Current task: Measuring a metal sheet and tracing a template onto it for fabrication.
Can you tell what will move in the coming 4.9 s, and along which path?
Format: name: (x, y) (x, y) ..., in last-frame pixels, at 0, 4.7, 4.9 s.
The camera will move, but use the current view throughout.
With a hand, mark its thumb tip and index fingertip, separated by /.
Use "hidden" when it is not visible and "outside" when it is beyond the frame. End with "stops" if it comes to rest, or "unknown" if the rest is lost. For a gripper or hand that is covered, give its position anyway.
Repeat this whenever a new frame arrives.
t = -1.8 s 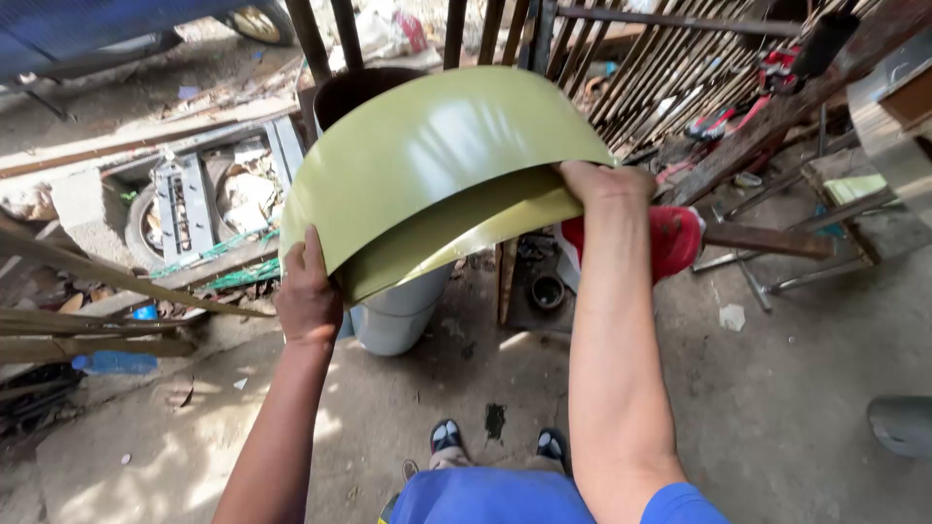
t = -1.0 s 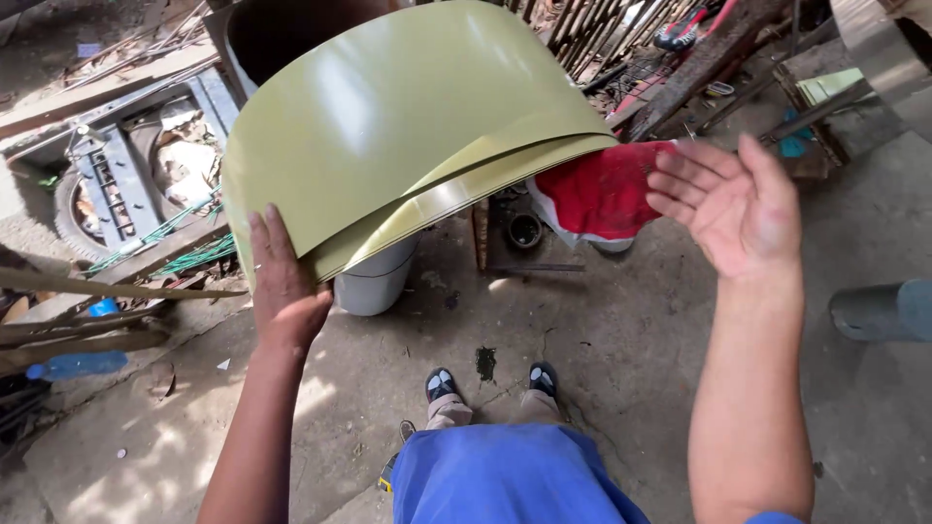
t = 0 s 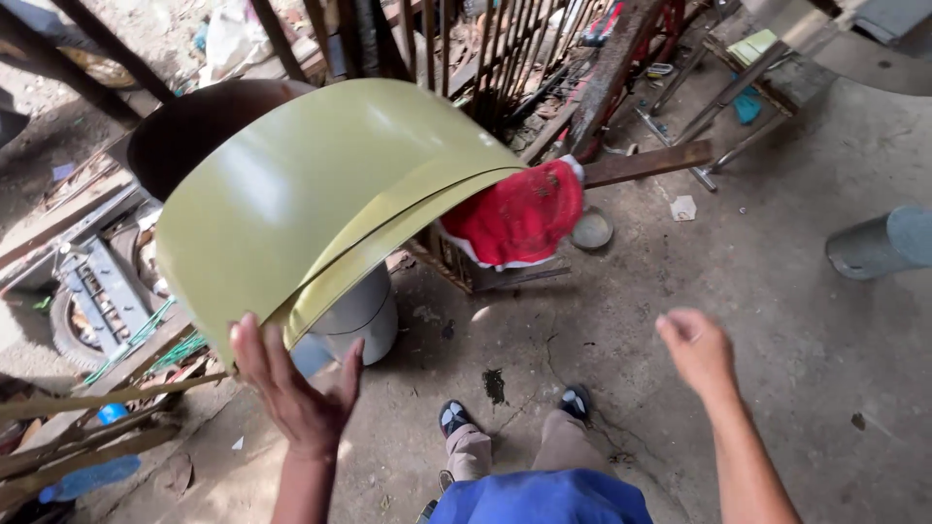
left hand: (371, 344)/(279, 326) outside outside
right hand: (661, 326)/(670, 319) outside outside

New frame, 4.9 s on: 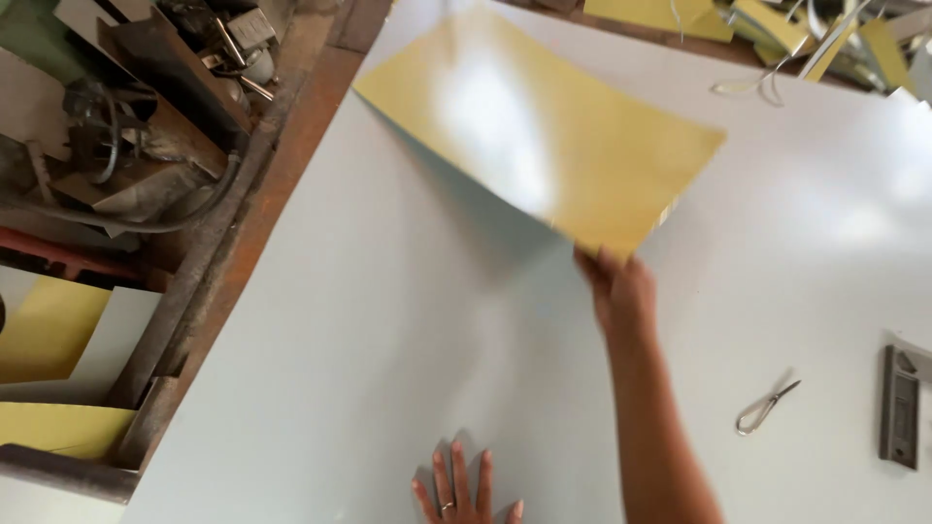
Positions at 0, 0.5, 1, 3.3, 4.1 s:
rectangular yellow and grey metal sheet: (539, 128) (503, 417) (434, 498) stops
fan-shaped metal template: hidden hidden hidden outside (384, 493)
left hand: (516, 497)/(484, 452) outside outside outside outside
right hand: (612, 254)/(606, 241) outside outside outside outside

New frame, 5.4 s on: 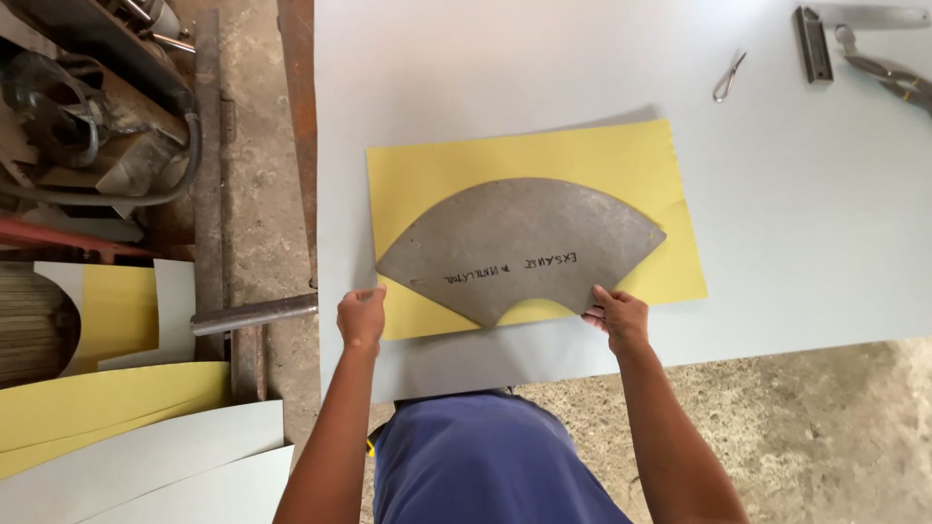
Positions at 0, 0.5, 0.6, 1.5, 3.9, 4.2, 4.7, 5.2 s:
rectangular yellow and grey metal sheet: (533, 226) (529, 240) (527, 241) (527, 243) (625, 178) (550, 262) stops
fan-shaped metal template: (521, 245) (526, 256) (525, 257) (524, 261) outside outside (622, 228) (525, 262)
left hand: (384, 287)/(372, 295) (398, 316)/(395, 328) (400, 316)/(395, 329) (399, 311)/(396, 325) (466, 61)/(428, 125) (420, 185)/(393, 181) (391, 254)/(392, 260) (437, 329)/(413, 300)
right hand: (597, 288)/(595, 297) (605, 287)/(606, 297) (604, 290)/(605, 297) (607, 294)/(601, 301) outside outside (738, 272)/(736, 260) (613, 269)/(611, 278)

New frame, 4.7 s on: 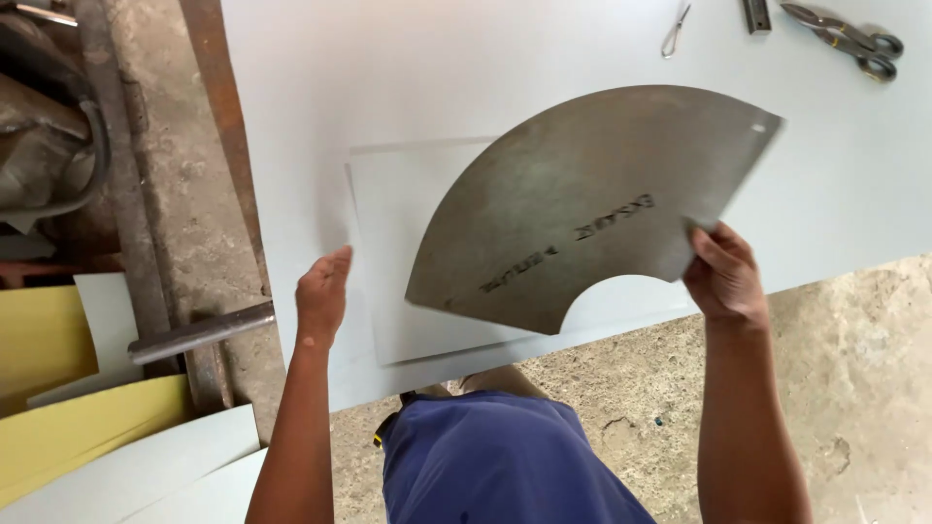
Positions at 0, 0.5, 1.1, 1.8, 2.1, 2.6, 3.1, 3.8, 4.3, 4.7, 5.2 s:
rectangular yellow and grey metal sheet: (502, 245) (502, 245) (531, 224) (524, 231) (544, 203) stops
fan-shaped metal template: (582, 196) (493, 238) (475, 233) (477, 240) (481, 206) (480, 204) (465, 127) (492, 73) stops
yellow and black tape measure: (382, 434) (382, 434) (382, 434) (382, 434) (382, 434) (382, 434) (421, 424) (481, 352) (693, 265) (818, 223) (811, 206)
left hand: (348, 251)/(349, 256) (407, 321)/(377, 294) (412, 337)/(358, 326) (389, 338)/(371, 345) (403, 309)/(386, 317) (400, 320)/(381, 322) (431, 413)/(428, 423) (456, 337)/(474, 338) (499, 307)/(498, 309) (365, 309)/(353, 318) (374, 311)/(364, 314)
right hand: (698, 236)/(695, 224) (576, 238)/(574, 247) (564, 222)/(575, 227) (563, 220)/(575, 228) (567, 190)/(581, 196) (570, 188)/(583, 195) (558, 137)/(549, 143) (485, 364)/(468, 332) (646, 279)/(630, 258) (762, 235)/(759, 234) (736, 229)/(746, 231)

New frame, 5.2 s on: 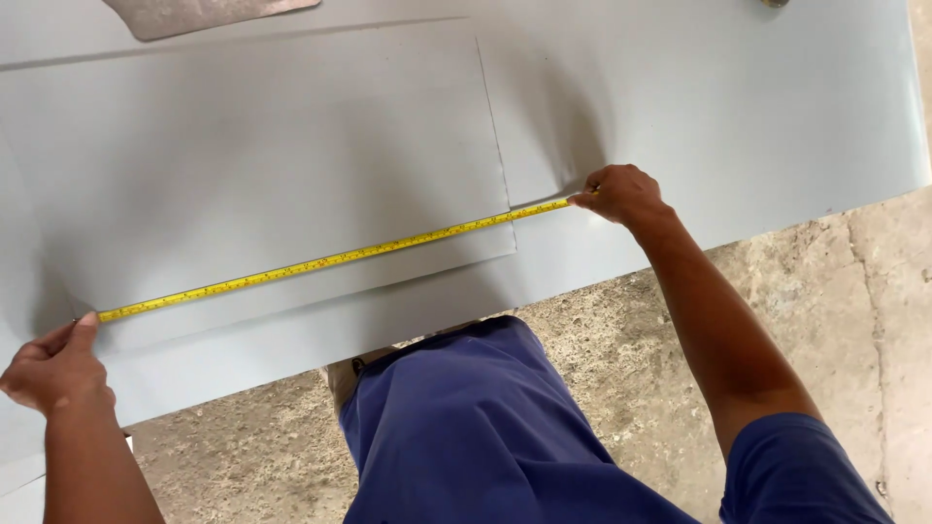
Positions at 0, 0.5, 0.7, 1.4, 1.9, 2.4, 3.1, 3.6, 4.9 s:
yellow and black tape measure: (597, 194) (578, 203) (580, 200) (572, 201) stops
right hand: (573, 205)/(588, 206) (551, 214)/(574, 215) stops

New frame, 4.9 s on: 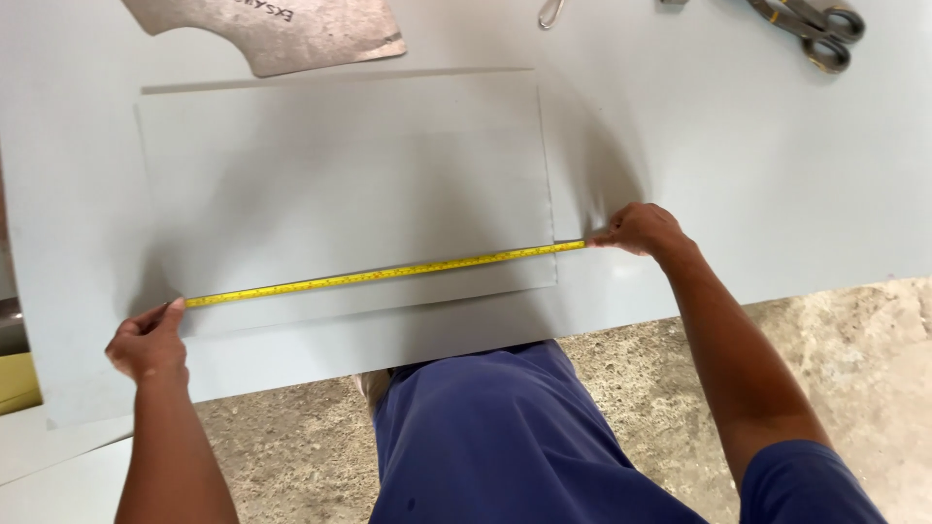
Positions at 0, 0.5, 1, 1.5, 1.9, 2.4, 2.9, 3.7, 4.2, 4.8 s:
yellow and black tape measure: (613, 233) (615, 234) (612, 235) (614, 232) (614, 233) (616, 232) (616, 233) (593, 404) (532, 427) (516, 416)
left hand: (178, 305)/(166, 313) (178, 304)/(168, 313) (177, 305)/(166, 313) (174, 303)/(163, 312) (174, 304)/(164, 313) (173, 305)/(163, 314) (175, 304)/(165, 313) (333, 217)/(295, 188) (392, 236)/(364, 187) (449, 190)/(442, 149)
right hand: (589, 247)/(619, 249) (589, 247)/(620, 250) (590, 247)/(621, 250) (589, 247)/(622, 250) (590, 245)/(620, 249) (591, 249)/(620, 249) (592, 248)/(621, 250) (581, 379)/(577, 384) (529, 406)/(527, 416) (512, 399)/(513, 410)

